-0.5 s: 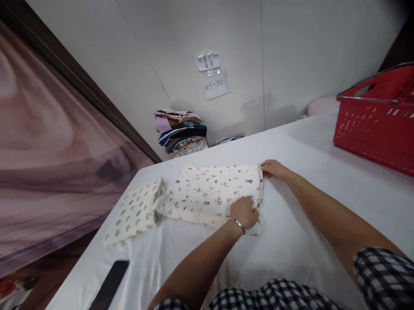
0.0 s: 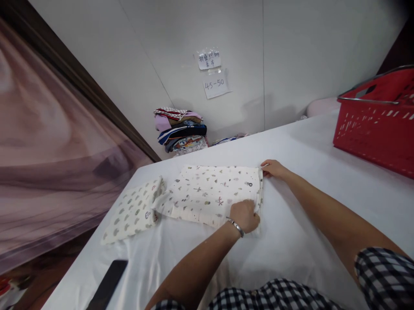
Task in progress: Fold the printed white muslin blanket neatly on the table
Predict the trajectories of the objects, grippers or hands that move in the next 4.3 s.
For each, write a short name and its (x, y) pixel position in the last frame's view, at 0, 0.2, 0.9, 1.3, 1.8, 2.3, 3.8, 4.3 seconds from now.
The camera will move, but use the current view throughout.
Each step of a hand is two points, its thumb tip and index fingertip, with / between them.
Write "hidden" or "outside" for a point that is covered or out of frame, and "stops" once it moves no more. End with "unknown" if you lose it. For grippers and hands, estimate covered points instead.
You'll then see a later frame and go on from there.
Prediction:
white muslin blanket with small plant print: (215, 193) (215, 193) (214, 193) (214, 193) (214, 192) (214, 193) (253, 203) (251, 199)
left hand: (255, 214)/(253, 210) (256, 215)/(254, 211) (262, 215)/(253, 207) (262, 215)/(254, 207) (258, 215)/(254, 209) (269, 237)/(257, 217) (216, 203)/(206, 195) (202, 205)/(195, 198)
right hand: (260, 169)/(260, 167) (259, 166)/(260, 167) (254, 169)/(260, 171) (256, 171)/(258, 169) (260, 171)/(260, 169) (259, 172)/(261, 172) (272, 189)/(268, 178) (273, 237)/(261, 215)

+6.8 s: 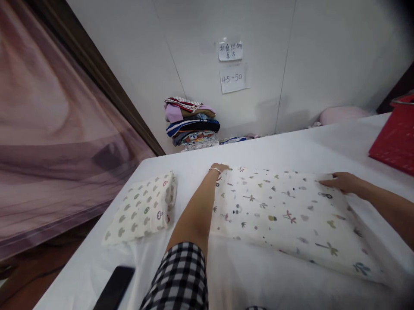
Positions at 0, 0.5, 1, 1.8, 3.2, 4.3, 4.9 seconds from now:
white muslin blanket with small plant print: (278, 209) (278, 207) (274, 202) (264, 125) (260, 205) (259, 200) (257, 200)
right hand: (319, 179)/(327, 179) (321, 170)/(327, 170) (337, 166)/(331, 151) (393, 66)/(385, 64) (308, 238)/(292, 222) (311, 225)/(297, 218) (321, 229)/(304, 221)

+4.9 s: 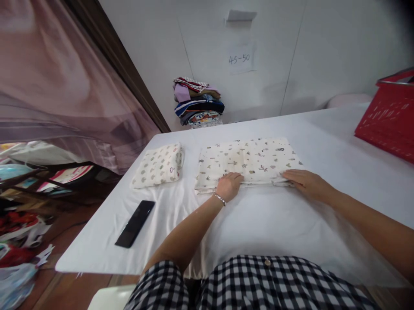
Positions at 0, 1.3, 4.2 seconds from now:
right hand: (291, 181)/(281, 177) (310, 171)/(304, 172) (310, 170)/(308, 175)

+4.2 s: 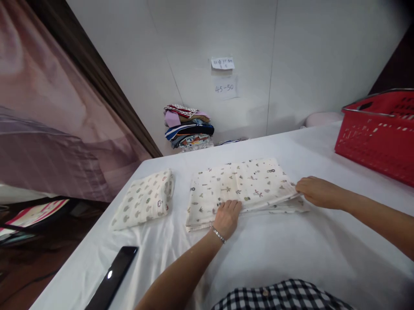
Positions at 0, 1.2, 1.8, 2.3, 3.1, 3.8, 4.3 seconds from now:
white muslin blanket with small plant print: (239, 187) (237, 170) (238, 179) (239, 186) (241, 188) stops
right hand: (306, 194)/(305, 199) (275, 120)/(274, 121) (285, 141)/(280, 141) (301, 191)/(291, 190) (293, 210)/(285, 208) (270, 209)/(265, 208) (267, 203)/(264, 204)

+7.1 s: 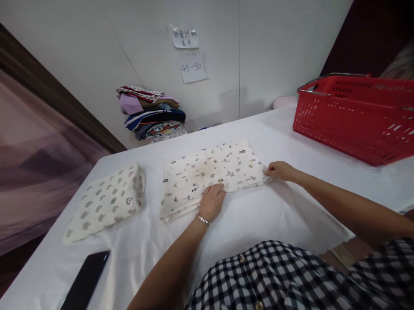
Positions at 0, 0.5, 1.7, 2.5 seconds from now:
white muslin blanket with small plant print: (212, 174) (211, 175) (222, 173) (221, 173)
left hand: (222, 194)/(225, 195) (222, 194)/(225, 196) (227, 198)/(228, 196) (203, 171)/(200, 164)
right hand: (265, 172)/(270, 174) (266, 173)/(277, 179) (261, 171)/(262, 167) (232, 159)/(231, 151)

